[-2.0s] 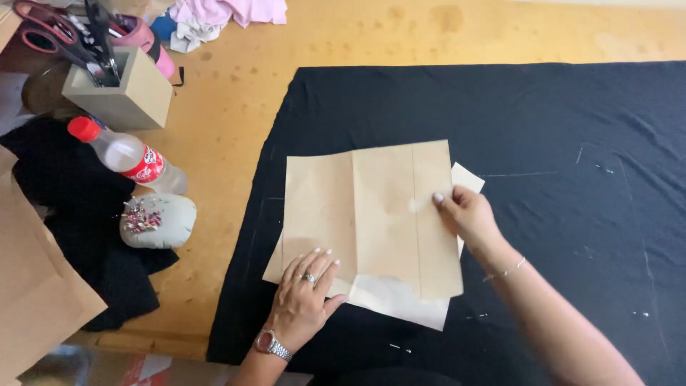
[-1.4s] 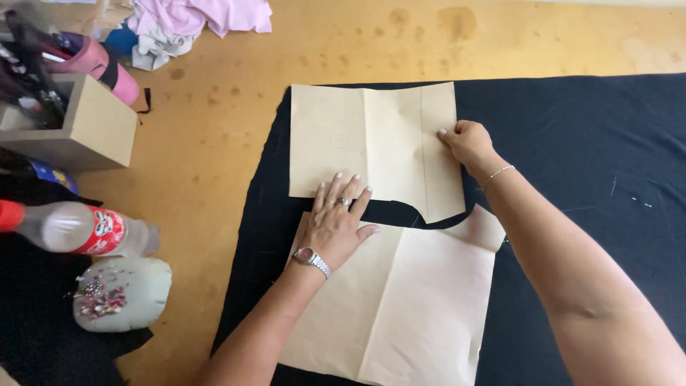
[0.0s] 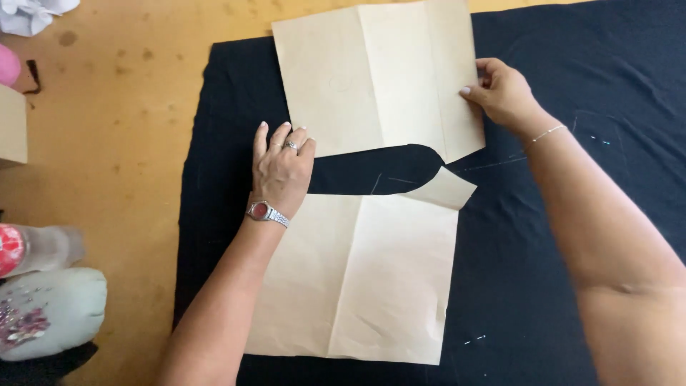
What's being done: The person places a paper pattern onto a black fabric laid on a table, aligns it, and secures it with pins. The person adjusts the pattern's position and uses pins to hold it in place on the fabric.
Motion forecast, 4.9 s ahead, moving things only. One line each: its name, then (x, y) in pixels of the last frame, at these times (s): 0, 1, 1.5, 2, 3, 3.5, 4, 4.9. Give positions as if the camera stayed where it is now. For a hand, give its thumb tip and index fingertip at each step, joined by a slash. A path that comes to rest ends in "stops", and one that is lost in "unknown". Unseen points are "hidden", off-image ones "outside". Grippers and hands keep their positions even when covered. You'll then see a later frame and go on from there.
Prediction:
smaller tan paper pattern with circle mark: (381, 80) (364, 101) (370, 112) stops
larger tan paper pattern marked S: (354, 273) (354, 273) (341, 274) (506, 280) (587, 382) (661, 380) (652, 56) (580, 43)
left hand: (304, 147)/(309, 148) (351, 180)/(345, 156) (310, 306)/(306, 288) (282, 370)/(269, 347) (338, 378)/(371, 372) (538, 373)/(522, 331) (498, 70)/(487, 62) (494, 41)/(488, 35)
right hand: (462, 90)/(469, 70) (468, 141)/(471, 130) (454, 234)/(454, 238) outside outside outside outside (683, 115)/(681, 104)

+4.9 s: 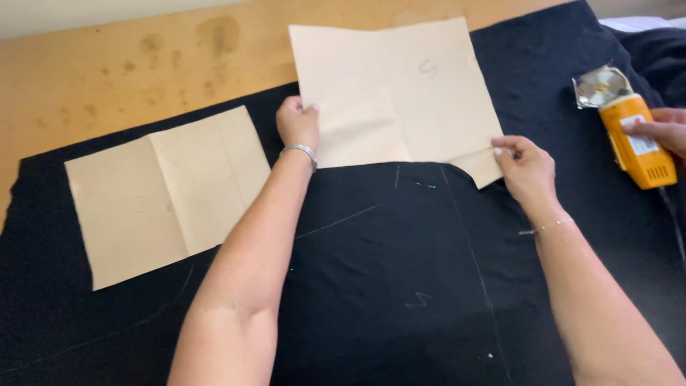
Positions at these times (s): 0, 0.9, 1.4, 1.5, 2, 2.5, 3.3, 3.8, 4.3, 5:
smaller tan paper pattern with circle mark: (169, 195) (167, 207) (140, 229) (187, 263) outside outside stops
larger tan paper pattern marked S: (394, 96) hidden hidden hidden (304, 195) (283, 280) outside (141, 198) (165, 218) (128, 206)
left hand: (316, 106)/(310, 101) (217, 253)/(210, 240) (234, 237)/(237, 239) (297, 273)/(300, 275) (304, 374)/(321, 312) (195, 288)/(192, 270) outside (223, 237)/(234, 236) (216, 267)/(216, 259) (129, 278)/(127, 272)

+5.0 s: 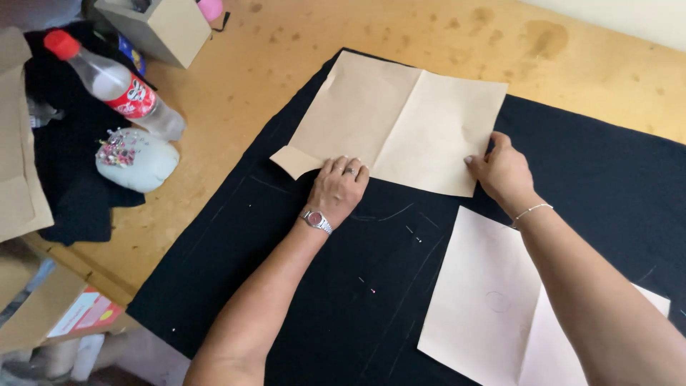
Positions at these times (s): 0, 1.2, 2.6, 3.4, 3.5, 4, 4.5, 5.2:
smaller tan paper pattern with circle mark: (520, 313) (524, 325) outside (598, 182) (589, 179) (585, 185) (588, 187) (604, 190)
left hand: (361, 175)/(363, 169) (452, 224)/(433, 174) (519, 188)/(545, 216) (531, 161)/(526, 139) (523, 155)/(521, 133) (514, 153)/(516, 125) (509, 160)/(506, 123) (505, 188)/(523, 166)
right hand: (472, 159)/(495, 136) (516, 260)/(528, 232) outside outside (685, 242)/outside (675, 246)/outside stops

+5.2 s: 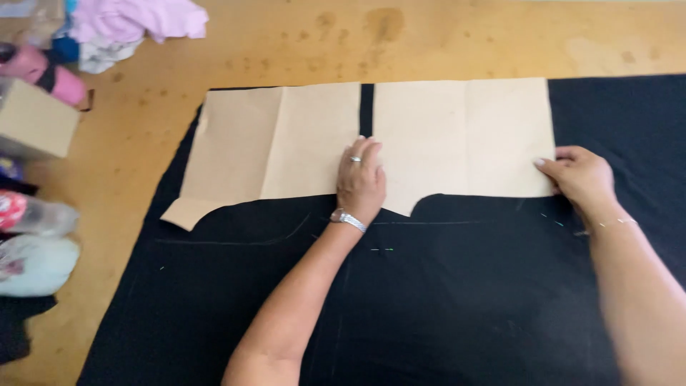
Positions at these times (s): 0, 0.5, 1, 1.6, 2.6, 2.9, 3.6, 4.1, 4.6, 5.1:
smaller tan paper pattern with circle mark: (464, 139) (471, 136) (475, 134) (472, 138) (459, 138) (449, 138) (452, 135) stops
left hand: (376, 168)/(381, 145) (368, 182)/(353, 158) (283, 184)/(286, 169) (279, 189)/(285, 188) (348, 207)/(350, 192) (383, 212)/(382, 193) stops

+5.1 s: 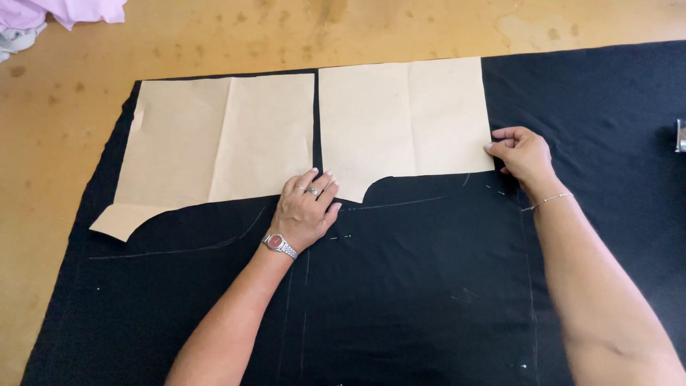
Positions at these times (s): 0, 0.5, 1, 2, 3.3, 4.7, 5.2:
smaller tan paper pattern with circle mark: (405, 123) (413, 123) (475, 82) (398, 121) (664, 78) (546, 89) (298, 157)
larger tan paper pattern marked S: (218, 143) (218, 143) (218, 143) (218, 143) (358, 140) (406, 132) (406, 132)
left hand: (338, 203)/(337, 185) (348, 205)/(333, 170) (315, 203)/(305, 137) (335, 156)/(327, 143) (432, 161)/(440, 159) (481, 194)/(447, 137) (312, 220)/(231, 196)
right hand: (490, 148)/(496, 137) (511, 122)/(487, 106) (551, 9)/(558, 12) (472, 140)/(474, 133) (623, 133)/(617, 116) (534, 152)/(539, 151) (400, 180)/(397, 180)

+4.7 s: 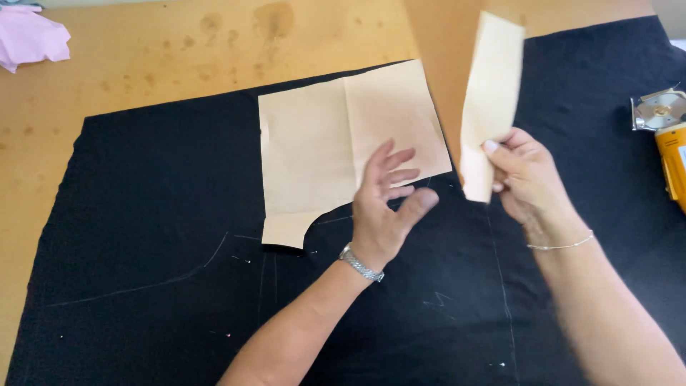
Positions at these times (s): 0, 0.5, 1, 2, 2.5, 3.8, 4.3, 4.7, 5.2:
smaller tan paper pattern with circle mark: (472, 86) (241, 176) (192, 226) (95, 325) stops
larger tan paper pattern marked S: (345, 142) (345, 142) (347, 145) (276, 104) (231, 190) (421, 107) (383, 127) (342, 149) (267, 189)
left hand: (422, 197)/(390, 141) (256, 241)/(167, 227) unknown
right hand: (483, 145)/(488, 144) (349, 188)/(347, 189) (432, 167)/(456, 153) (305, 250)/(307, 241) (358, 200)/(377, 178) (518, 163)/(534, 156) unknown

